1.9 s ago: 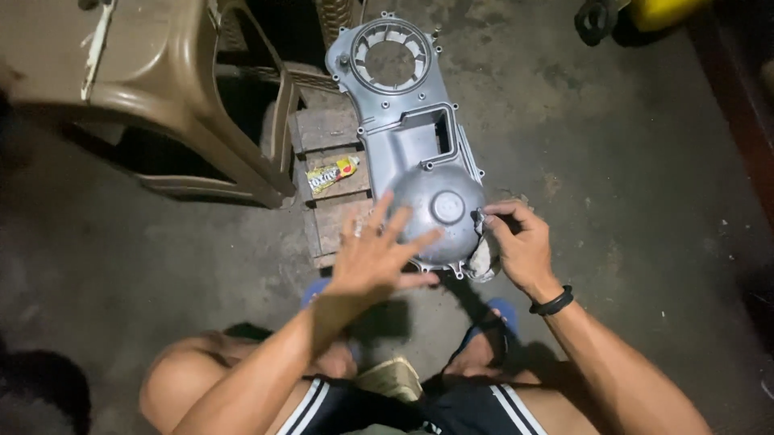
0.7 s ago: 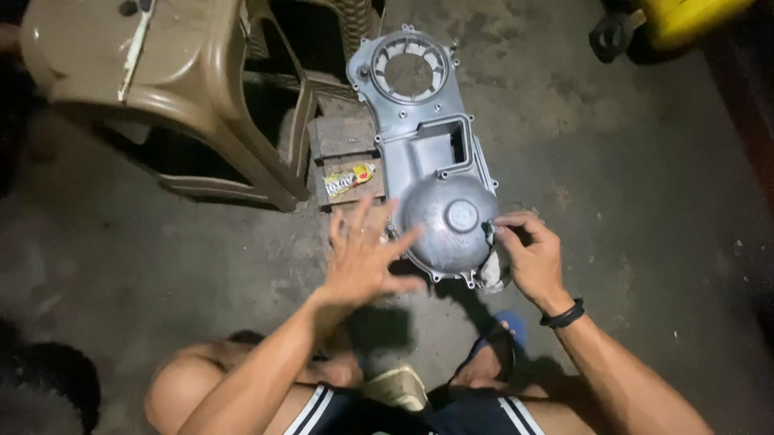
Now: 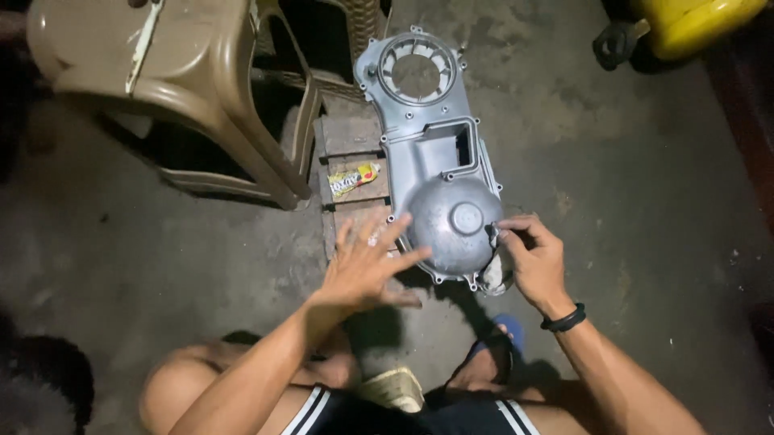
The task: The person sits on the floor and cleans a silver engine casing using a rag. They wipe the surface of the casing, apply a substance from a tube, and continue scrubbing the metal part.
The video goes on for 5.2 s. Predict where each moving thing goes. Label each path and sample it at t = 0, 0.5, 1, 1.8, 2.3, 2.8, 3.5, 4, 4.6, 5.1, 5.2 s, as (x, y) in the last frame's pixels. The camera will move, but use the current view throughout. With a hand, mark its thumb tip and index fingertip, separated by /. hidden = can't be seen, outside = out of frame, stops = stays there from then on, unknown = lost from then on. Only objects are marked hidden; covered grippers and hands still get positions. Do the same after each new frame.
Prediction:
left hand: (418, 303)/(428, 251) (417, 280)/(420, 221) (407, 300)/(420, 244) (419, 311)/(435, 256) (419, 307)/(434, 254) (425, 289)/(439, 234) (414, 305)/(434, 265) (436, 281)/(442, 225) (437, 290)/(435, 232) (458, 257)/(434, 206) (452, 280)/(435, 224)
right hand: (503, 235)/(499, 228) (502, 240)/(499, 232) (501, 237)/(498, 231) (495, 240)/(493, 233) (497, 240)/(494, 232) (499, 239)/(496, 229) (495, 238)/(492, 232) (495, 240)/(492, 231) (496, 242)/(492, 236) stops

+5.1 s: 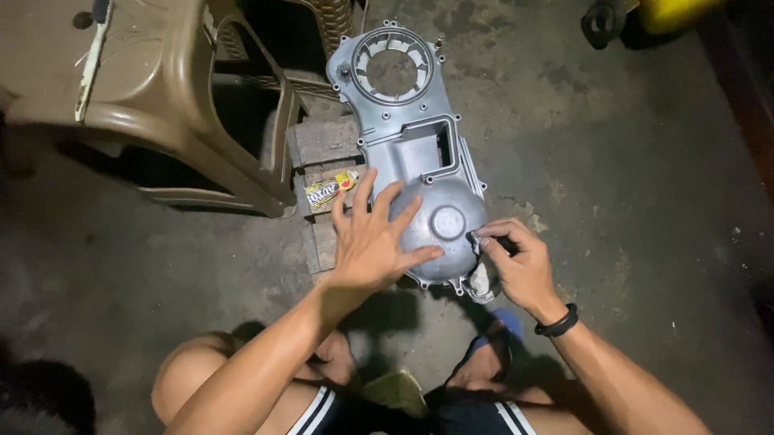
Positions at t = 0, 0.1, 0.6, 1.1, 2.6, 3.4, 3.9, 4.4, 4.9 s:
left hand: (444, 256)/(418, 204) (440, 279)/(420, 222) (445, 262)/(423, 207) (450, 253)/(430, 201) (443, 301)/(434, 243) (419, 248)/(408, 198) (428, 271)/(417, 208) (425, 289)/(418, 232) (430, 279)/(417, 218)

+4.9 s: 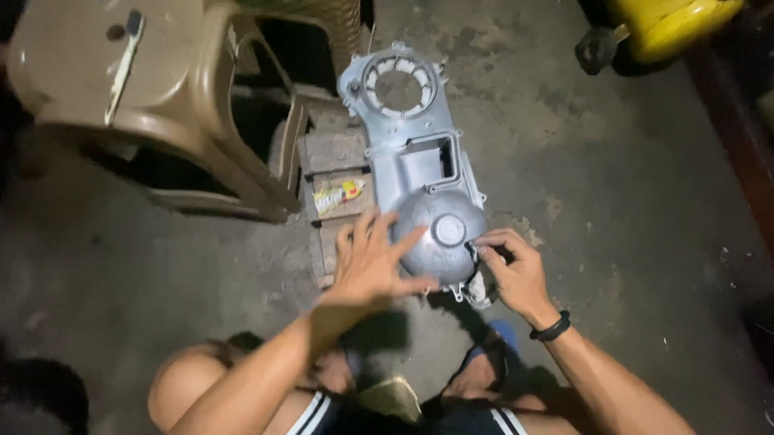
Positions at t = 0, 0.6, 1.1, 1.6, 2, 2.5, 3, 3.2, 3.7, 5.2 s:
left hand: (435, 288)/(422, 230) (433, 249)/(412, 204) (429, 244)/(406, 204) (437, 259)/(408, 214) (433, 266)/(407, 216) (438, 310)/(412, 247) (442, 280)/(416, 221) (434, 305)/(406, 239) (436, 280)/(408, 223) (443, 310)/(417, 247)

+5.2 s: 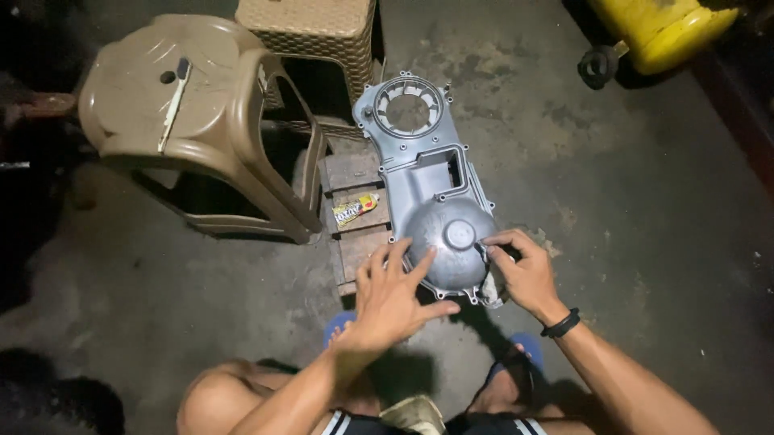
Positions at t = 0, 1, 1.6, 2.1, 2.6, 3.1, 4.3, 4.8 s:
left hand: (458, 309)/(432, 253) (448, 288)/(427, 241) (441, 304)/(422, 243) (442, 319)/(422, 255) (445, 301)/(424, 241) (447, 325)/(435, 262) (439, 316)/(421, 255) (446, 308)/(432, 251)

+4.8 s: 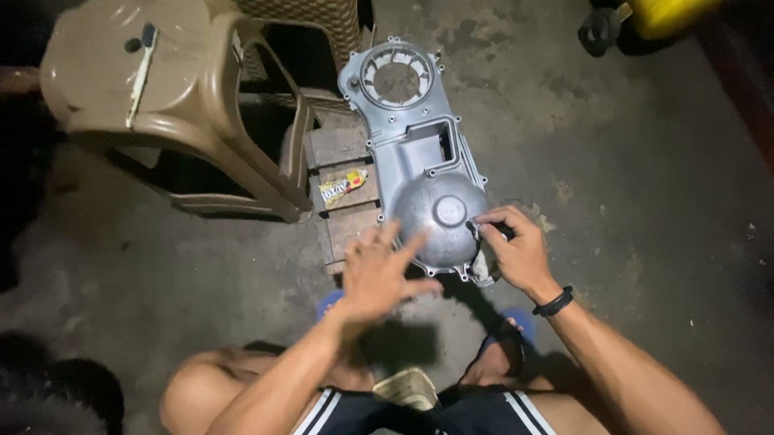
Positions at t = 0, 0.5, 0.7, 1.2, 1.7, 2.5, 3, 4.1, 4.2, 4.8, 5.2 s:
left hand: (441, 287)/(426, 231) (432, 297)/(419, 245) (439, 289)/(424, 234) (435, 301)/(424, 244) (430, 276)/(411, 222) (439, 305)/(435, 248) (427, 287)/(417, 233) (433, 301)/(420, 243) (435, 302)/(426, 242) stops

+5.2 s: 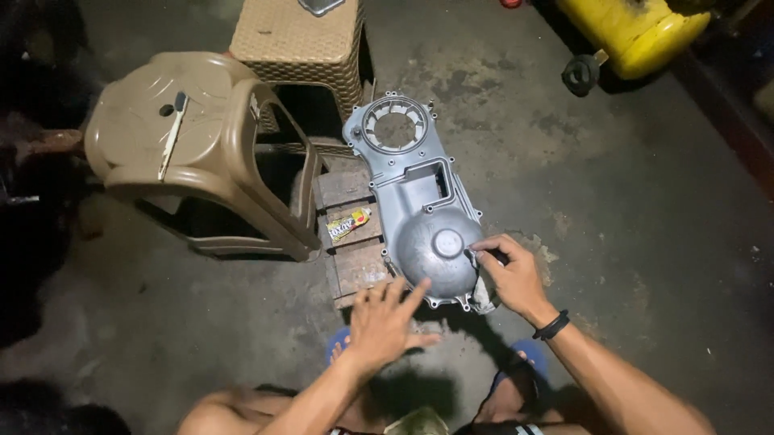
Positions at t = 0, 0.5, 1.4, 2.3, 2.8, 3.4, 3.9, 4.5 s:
stained white rag: (481, 291) (482, 290) (480, 290) (478, 290) (476, 291) (505, 275) (523, 268) (516, 264)
left hand: (439, 337)/(425, 279) (443, 314)/(425, 258) (437, 332)/(426, 279) (434, 330)/(424, 281) (432, 317)/(415, 265) (376, 257)/(398, 217) (525, 296)/(496, 237) (530, 299)/(492, 311)
right hand: (482, 257)/(473, 251) (479, 254)/(474, 248) (478, 256)/(472, 250) (475, 258)/(470, 251) (476, 255)/(471, 248) (518, 239)/(512, 229) (544, 227)/(547, 218) (555, 214)/(558, 204)

